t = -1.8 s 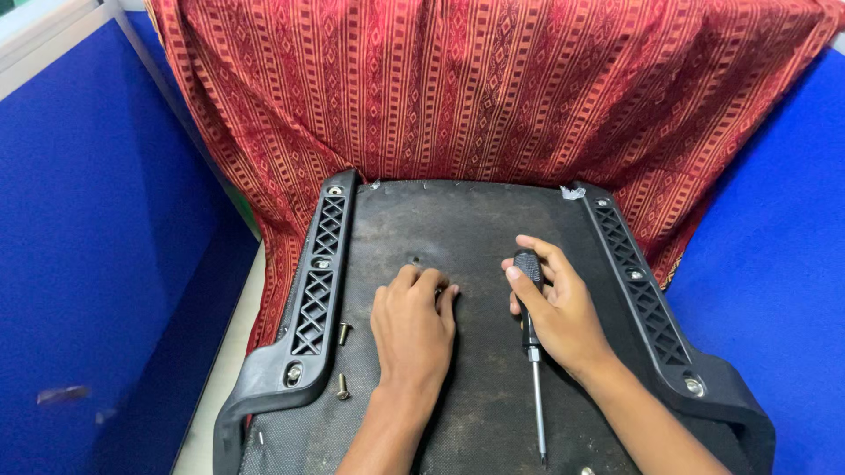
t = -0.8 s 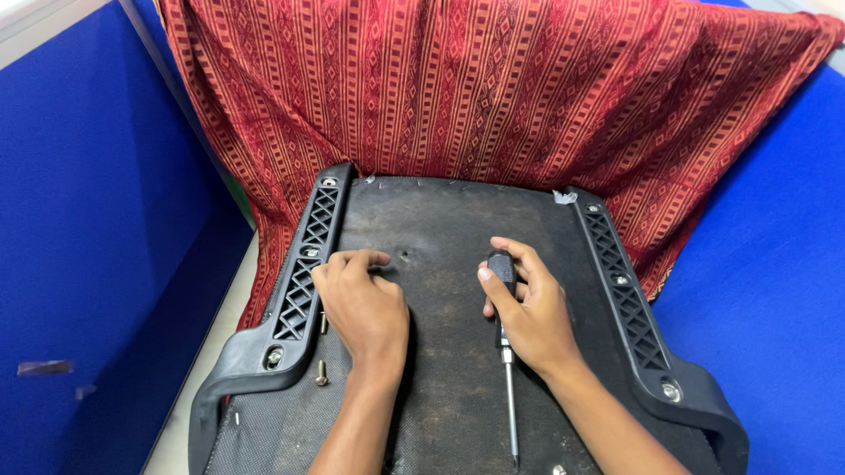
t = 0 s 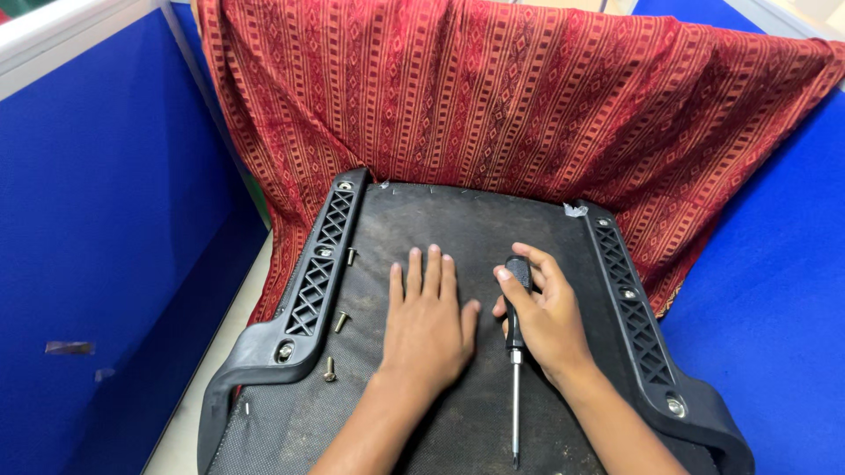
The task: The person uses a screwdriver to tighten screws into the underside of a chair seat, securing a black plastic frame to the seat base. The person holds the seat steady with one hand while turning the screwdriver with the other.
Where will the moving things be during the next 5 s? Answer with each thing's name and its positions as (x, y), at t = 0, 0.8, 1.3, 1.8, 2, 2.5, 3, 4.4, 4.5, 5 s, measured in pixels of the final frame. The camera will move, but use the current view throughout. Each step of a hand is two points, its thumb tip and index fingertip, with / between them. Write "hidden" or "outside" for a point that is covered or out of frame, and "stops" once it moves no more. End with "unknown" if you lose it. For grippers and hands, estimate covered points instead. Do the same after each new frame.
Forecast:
black-handled screwdriver: (516, 351) (534, 333) (581, 342) (598, 343) (604, 356) (646, 335) (678, 328) (678, 421) (680, 421) (666, 421)
left hand: (475, 303)/(443, 255) (496, 327)/(427, 261) (530, 321)/(487, 259) (571, 349)/(544, 284) (566, 387)/(531, 304) (596, 452)/(530, 334) (600, 466)/(526, 336) outside outside outside/(573, 474)
right hand: (501, 272)/(511, 247) (517, 256)/(512, 242) (555, 274)/(566, 251) (589, 278)/(594, 249) (593, 293)/(611, 254) (639, 275)/(682, 230) (685, 265)/(764, 223) (680, 357)/(764, 299) (685, 357)/(769, 298) (712, 349)/(731, 306)

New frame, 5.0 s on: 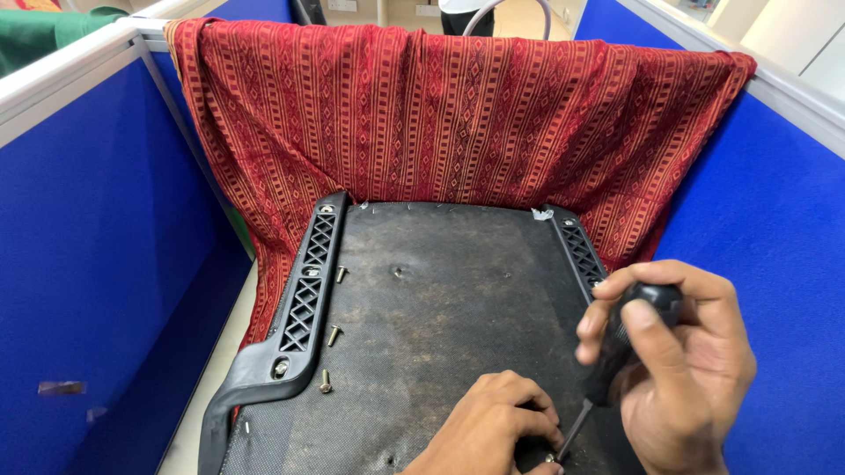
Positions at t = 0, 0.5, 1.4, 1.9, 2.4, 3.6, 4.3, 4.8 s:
black-handled screwdriver: (609, 371) (605, 380) (606, 385) (619, 394) (618, 400) (606, 409) (611, 402) (621, 401)
left hand: outside/(552, 448) outside/(551, 450) (559, 469)/(556, 453) (560, 473)/(557, 451) (565, 472)/(559, 455) (564, 467)/(556, 451) (573, 469)/(569, 447) outside/(567, 442)
right hand: (637, 304)/(646, 267) (651, 310)/(644, 288) (606, 336)/(599, 302) (635, 348)/(621, 329) (625, 369)/(608, 316) (608, 405)/(657, 342) (658, 384)/(658, 351) (644, 361)/(672, 353)

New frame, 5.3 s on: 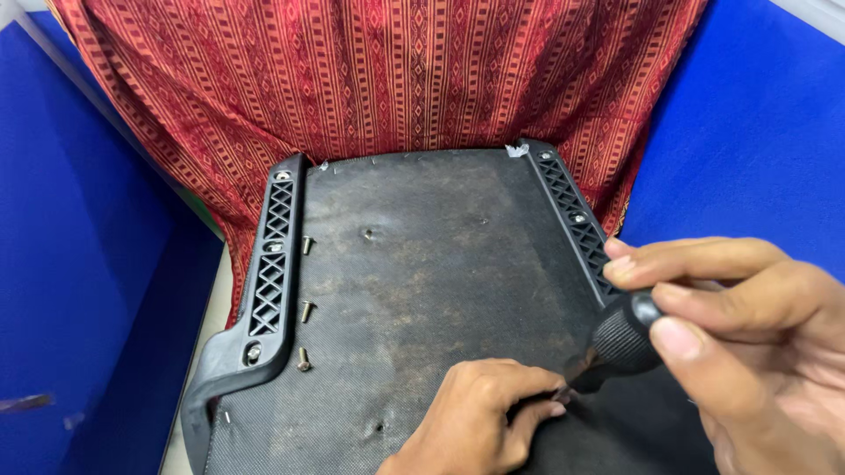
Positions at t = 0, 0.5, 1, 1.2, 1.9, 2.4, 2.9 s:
black-handled screwdriver: (605, 354) (605, 353) (596, 348) (604, 356) (607, 353) (610, 346) (619, 343)
left hand: (558, 411)/(565, 389) (568, 415)/(562, 389) (559, 416)/(558, 396) (560, 419)/(554, 396) (558, 425)/(552, 397) (540, 424)/(556, 390) (557, 409)/(578, 384)
right hand: (655, 319)/(680, 313) (631, 318)/(674, 308) (657, 306)/(645, 279) (618, 314)/(653, 295) (679, 305)/(642, 283) (634, 309)/(648, 276) (685, 313)/(660, 262)

